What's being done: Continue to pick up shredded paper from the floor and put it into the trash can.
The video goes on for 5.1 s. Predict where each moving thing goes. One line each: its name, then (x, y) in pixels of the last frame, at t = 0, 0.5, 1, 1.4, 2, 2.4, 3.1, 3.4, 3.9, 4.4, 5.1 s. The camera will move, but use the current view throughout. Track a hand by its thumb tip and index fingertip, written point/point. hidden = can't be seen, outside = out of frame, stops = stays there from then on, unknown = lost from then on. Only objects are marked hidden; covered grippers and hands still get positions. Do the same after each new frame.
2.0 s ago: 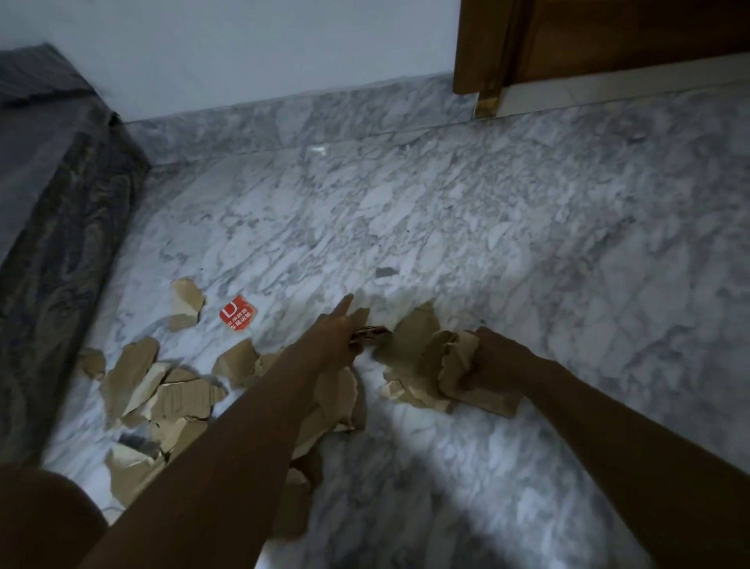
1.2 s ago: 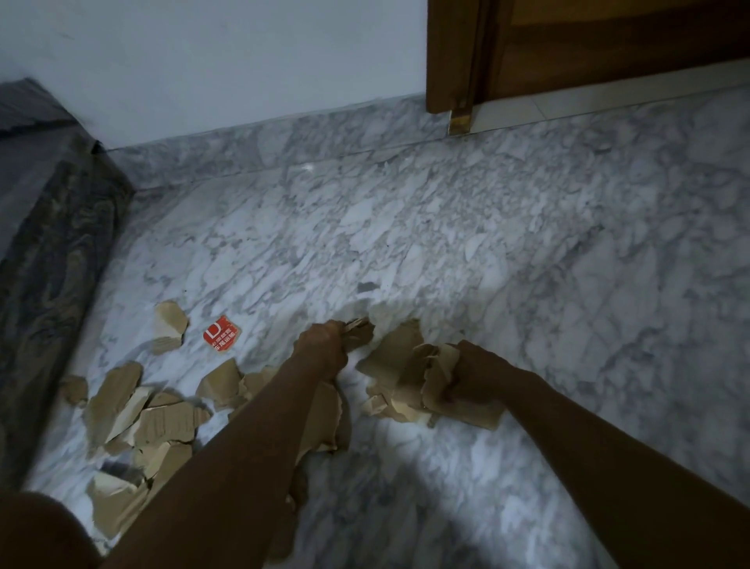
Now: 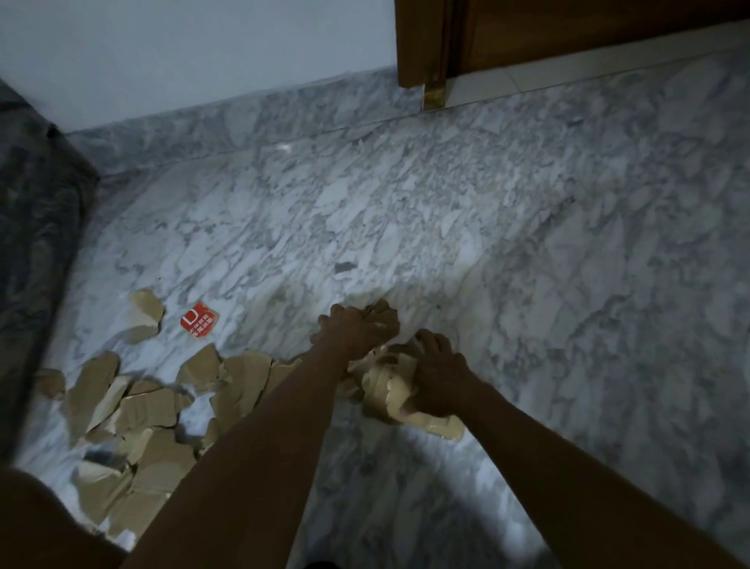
bunch of torn cardboard scraps: (377, 319) (359, 299) (382, 321) (384, 308) (313, 301) (386, 282) hidden hidden hidden hidden hidden
bunch of torn cardboard scraps: (401, 389) (396, 372) (466, 315) (462, 321) (377, 363) (471, 323) outside hidden hidden hidden hidden
left hand: (391, 330)/(364, 329) (353, 315)/(348, 314) (388, 352)/(371, 342) (388, 330)/(375, 325) (325, 313)/(315, 316) (393, 287)/(389, 291) unknown
right hand: (398, 413)/(394, 343) (388, 402)/(394, 352) (460, 320)/(478, 283) (456, 334)/(474, 304) (372, 379)/(383, 329) (452, 317)/(470, 305) unknown

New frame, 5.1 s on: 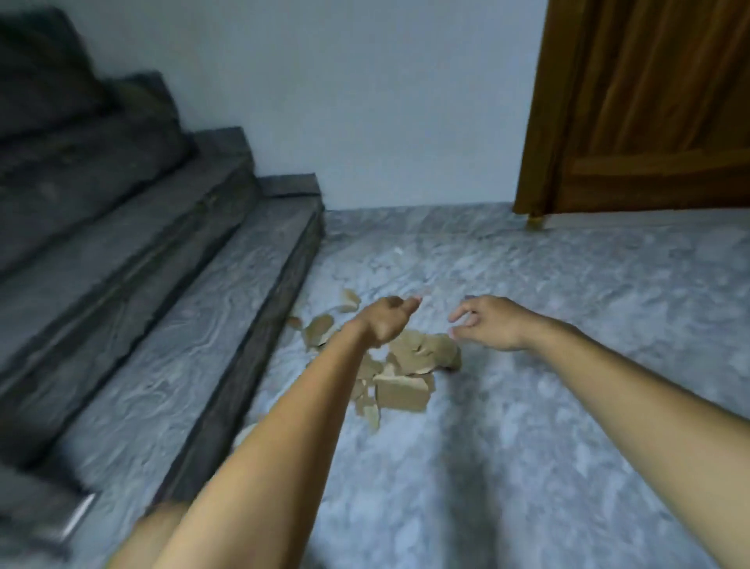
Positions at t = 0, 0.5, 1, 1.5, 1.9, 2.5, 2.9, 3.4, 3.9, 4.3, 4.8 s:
stack of pale and brown cardboard scraps: hidden hidden hidden (271, 422) (269, 417) (341, 414) (332, 426) (323, 415) (349, 409) (366, 410) (343, 394)
bunch of brown cardboard scraps: hidden (301, 401) (301, 401) (293, 409) (300, 421) (387, 380) (384, 390) (393, 376) (403, 353) (398, 371) (412, 361)
left hand: (423, 291)/(410, 306) (314, 337)/(312, 350) (270, 398)/(258, 397) (267, 429)/(263, 405) (276, 420)/(269, 416) (345, 416)/(335, 410) (330, 433)/(315, 419) (328, 422)/(321, 412) (347, 416)/(345, 400) (361, 419)/(364, 403) (348, 401)/(339, 385)
right hand: (445, 335)/(448, 326) (334, 375)/(335, 370) (308, 382)/(314, 361) (295, 410)/(291, 395) (301, 430)/(315, 396) (388, 390)/(401, 370) (381, 409)/(400, 378) (385, 377)/(397, 365) (393, 350)/(405, 333) (386, 371)/(402, 357) (404, 359)/(412, 346)

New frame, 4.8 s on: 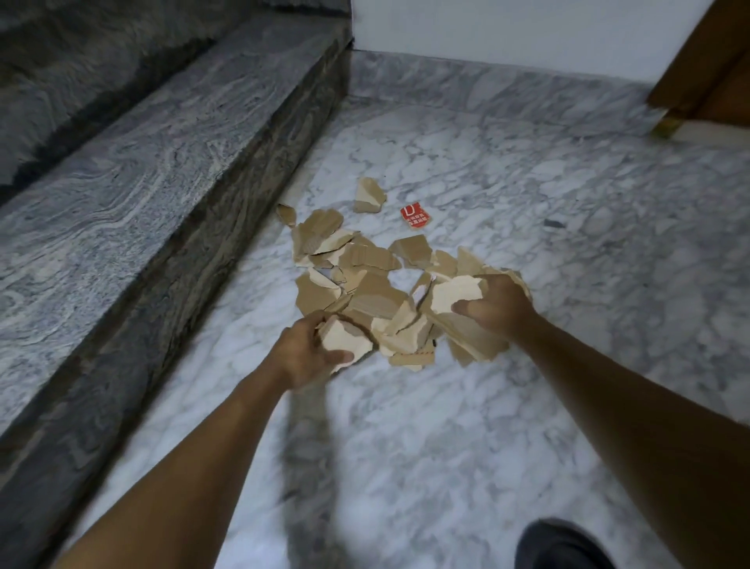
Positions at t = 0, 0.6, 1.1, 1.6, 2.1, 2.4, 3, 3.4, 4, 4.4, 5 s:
stack of pale and brown cardboard scraps: (345, 340) (417, 348) (404, 330) (396, 320) (391, 331) (385, 311) (452, 288) (528, 305) (427, 281) (435, 278) (436, 251)
bunch of brown cardboard scraps: (463, 311) (514, 294) (460, 348) (492, 275) (459, 298) (441, 273) (546, 208) (543, 216) (523, 303) (517, 313) (532, 306)
left hand: (350, 354)/(339, 326) (408, 356)/(422, 325) (409, 309)/(413, 296) (392, 324)/(391, 301) (386, 333)/(401, 308) (378, 308)/(389, 280) (452, 291)/(447, 270) (528, 311)/(515, 293) (432, 287)/(419, 274) (444, 278)/(423, 254) (445, 255)/(429, 246)
right hand: (450, 305)/(466, 285) (508, 304)/(515, 287) (455, 352)/(470, 329) (478, 278)/(482, 267) (452, 296)/(433, 270) (436, 286)/(427, 247) (539, 207)/(555, 191) (555, 206)/(557, 201) (502, 282)/(521, 265) (503, 286)/(526, 270) (519, 292)/(527, 276)

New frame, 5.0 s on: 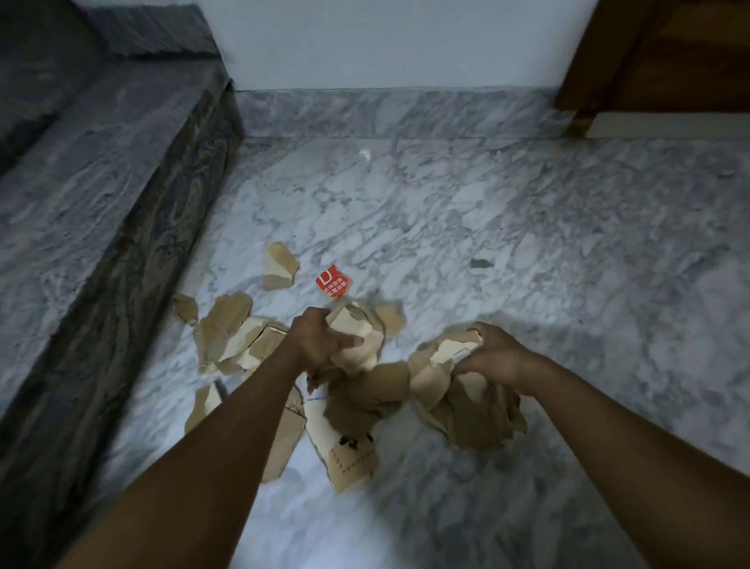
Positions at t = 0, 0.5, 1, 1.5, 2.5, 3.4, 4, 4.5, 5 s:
stack of pale and brown cardboard scraps: (354, 337) (269, 385) (271, 412) (343, 448) (268, 409) (248, 370) (275, 271) (301, 273) (223, 282)
bunch of brown cardboard scraps: (464, 387) (378, 415) (392, 402) (430, 342) (373, 379) (337, 316) stops
left hand: (362, 343)/(346, 328) (282, 394)/(270, 374) (281, 424)/(275, 400) (345, 456)/(348, 395) (277, 417)/(267, 386) (250, 378)/(240, 356) (277, 277)/(267, 265) (306, 269)/(283, 250) (233, 278)/(214, 272)
right hand: (447, 372)/(456, 345) (350, 413)/(358, 363) (368, 386)/(370, 341) (436, 345)/(419, 315) (344, 373)/(365, 324) (315, 305)/(342, 271) (318, 302)/(344, 285) (320, 293)/(339, 285) (315, 303)/(344, 288)

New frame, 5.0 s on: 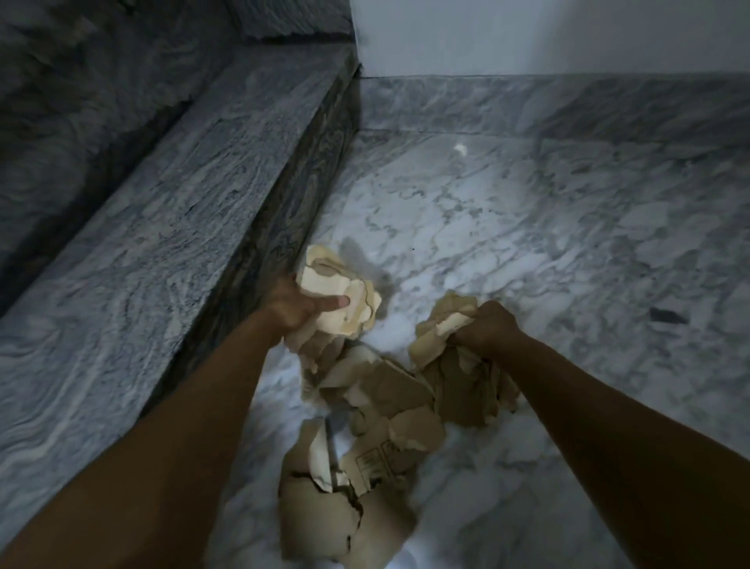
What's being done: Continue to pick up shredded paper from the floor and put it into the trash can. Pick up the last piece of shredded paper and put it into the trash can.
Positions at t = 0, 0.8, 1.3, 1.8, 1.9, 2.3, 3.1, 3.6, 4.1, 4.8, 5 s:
stack of pale and brown cardboard scraps: (337, 299) (337, 331) (410, 430) (410, 431) (402, 421) (421, 360) hidden hidden hidden hidden hidden
bunch of brown cardboard scraps: (461, 358) (468, 358) (519, 361) (545, 376) (573, 387) (630, 361) hidden hidden hidden hidden hidden
left hand: (352, 299)/(327, 284) (348, 335)/(335, 318) (410, 462)/(394, 417) (422, 449)/(402, 419) (414, 443)/(398, 405) (443, 350)/(427, 300) unknown
right hand: (438, 338)/(468, 320) (455, 342)/(476, 325) (520, 373)/(527, 334) (553, 396)/(565, 368) (555, 383)/(580, 363) (639, 320)/(640, 313) unknown

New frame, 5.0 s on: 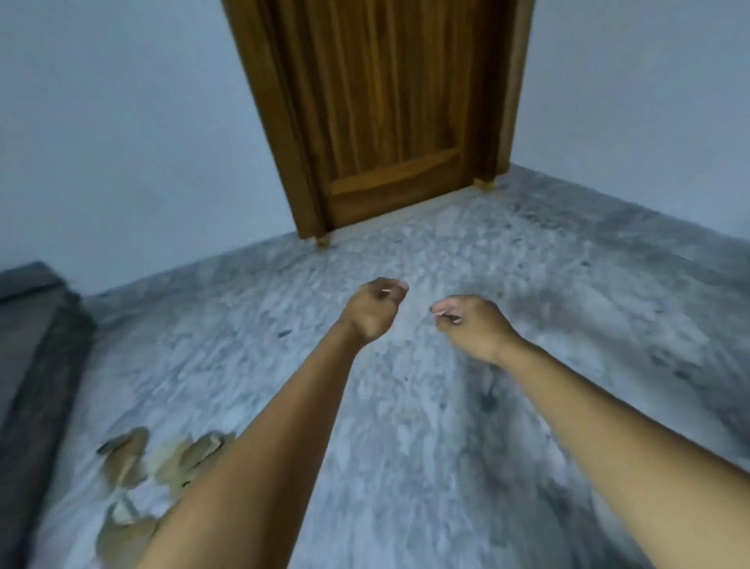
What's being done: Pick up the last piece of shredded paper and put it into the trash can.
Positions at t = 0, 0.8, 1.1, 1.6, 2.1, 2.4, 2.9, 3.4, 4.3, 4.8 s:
small bunch of cardboard scraps: (123, 534) (123, 534) (116, 531) (93, 520) (145, 521) (146, 519) (110, 511) (131, 515) (170, 477) (139, 480)
small bunch of cardboard scraps: (171, 526) (171, 526) (159, 537) (168, 471) (184, 453) (183, 469) (176, 461) (157, 468) (210, 427) (191, 406)
left hand: (408, 283)/(406, 288) (121, 511)/(113, 481) (134, 559)/(126, 511) (97, 523)/(80, 523) (155, 531)/(141, 511) (153, 531)/(129, 511) (119, 513)/(111, 510) (127, 516)/(120, 515) (178, 482)/(172, 464) (146, 494)/(144, 475)
right hand: (434, 322)/(430, 317) (168, 504)/(153, 488) (177, 545)/(152, 518) (176, 484)/(169, 449) (183, 470)/(188, 434) (191, 473)/(183, 448) (177, 471)/(182, 451) (150, 485)/(155, 466) (206, 433)/(210, 419) (182, 410)/(192, 397)

